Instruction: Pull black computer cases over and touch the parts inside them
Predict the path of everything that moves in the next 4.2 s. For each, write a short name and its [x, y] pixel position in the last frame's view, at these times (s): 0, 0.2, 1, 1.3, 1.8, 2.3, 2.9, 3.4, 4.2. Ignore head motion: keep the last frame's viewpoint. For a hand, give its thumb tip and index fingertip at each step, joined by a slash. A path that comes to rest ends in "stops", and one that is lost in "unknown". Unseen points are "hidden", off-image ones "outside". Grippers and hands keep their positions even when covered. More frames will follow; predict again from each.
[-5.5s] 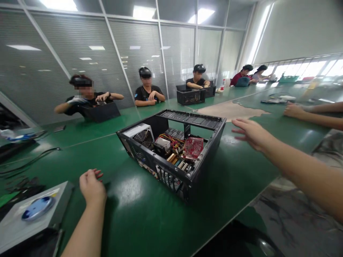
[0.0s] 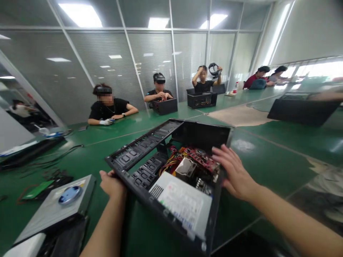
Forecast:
black computer case with silver power supply and red card: [173, 178] [163, 169] [124, 126] [128, 121] stops
black computer case with blue fan: [303, 112] [303, 112] [303, 112] [303, 112] [303, 112] [303, 112] [303, 112] [303, 112] [240, 127]
right hand: [223, 188]/[216, 163] [219, 203]/[218, 158] [133, 148]/[141, 135] [153, 161]/[154, 153] [221, 159]/[221, 152] [219, 160]/[217, 156] [219, 160]/[214, 159] [218, 160]/[214, 158] [201, 127]/[208, 119]

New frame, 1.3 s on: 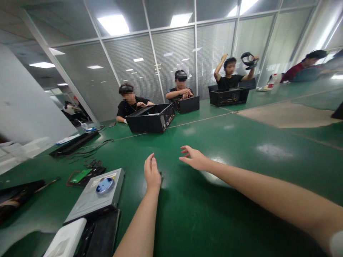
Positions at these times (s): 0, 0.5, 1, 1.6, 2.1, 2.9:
black computer case with blue fan: outside outside outside outside outside [330, 125]
left hand: [154, 160]/[155, 155] [163, 161]/[163, 156] [169, 162]/[167, 160] [169, 161]/[168, 160] [168, 161]/[167, 160] [175, 164]/[174, 165]
right hand: [181, 160]/[181, 151] [269, 167]/[268, 157] [265, 167]/[262, 162] [264, 168]/[258, 166] [263, 168]/[256, 164] [241, 125]/[251, 115]

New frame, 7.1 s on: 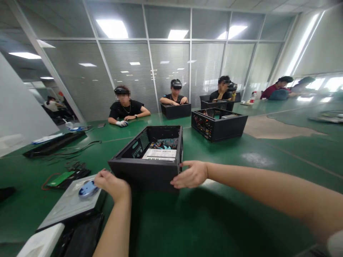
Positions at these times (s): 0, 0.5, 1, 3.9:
black computer case with blue fan: [151, 158] [182, 110] stops
left hand: [107, 173]/[108, 168] [158, 167]/[156, 163] [163, 167]/[163, 165] unknown
right hand: [186, 186]/[174, 188] [181, 134]/[182, 129] [209, 126]/[216, 122] unknown

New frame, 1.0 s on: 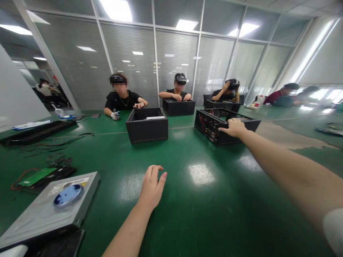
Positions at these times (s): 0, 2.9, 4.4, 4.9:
black computer case with red-fan graphics card: [226, 126] hidden [183, 167] [161, 103]

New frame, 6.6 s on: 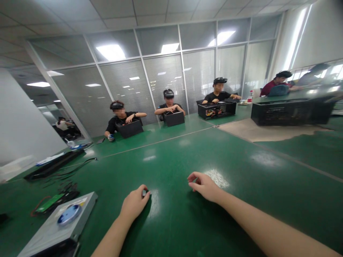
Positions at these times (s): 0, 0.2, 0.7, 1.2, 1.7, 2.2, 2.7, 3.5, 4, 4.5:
black computer case with yellow-labelled power supply: [289, 112] [289, 112] [289, 112] [289, 112] [289, 112] [289, 112] [289, 112] [328, 162] [288, 176] [266, 175]
left hand: [149, 192]/[147, 192] [149, 193]/[148, 191] [150, 193]/[148, 189] [150, 193]/[148, 189] [150, 193]/[148, 189] [151, 193]/[149, 190] [151, 192]/[149, 190] [151, 189]/[149, 188] [153, 189]/[150, 188] [154, 184]/[150, 185]
right hand: [190, 184]/[188, 182] [191, 183]/[189, 181] [192, 181]/[191, 179] [192, 181]/[191, 180] [192, 181]/[191, 180] [192, 180]/[192, 179] [193, 180]/[191, 179] [231, 156]/[234, 143] [224, 159]/[228, 141] [234, 168]/[239, 160]

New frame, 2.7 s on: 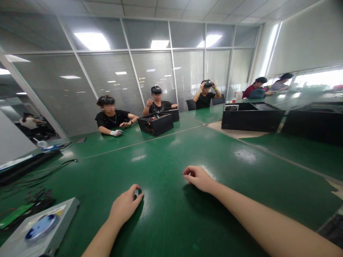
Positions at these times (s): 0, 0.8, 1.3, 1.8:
black computer case with yellow-labelled power supply: [315, 124] [305, 151] [272, 166] [253, 167]
left hand: [142, 193]/[140, 191] [143, 190]/[140, 188] [144, 189]/[141, 188] [146, 184]/[141, 185]
right hand: [185, 177]/[184, 176] [222, 151]/[224, 139] [215, 154]/[219, 137] [224, 162]/[229, 154]

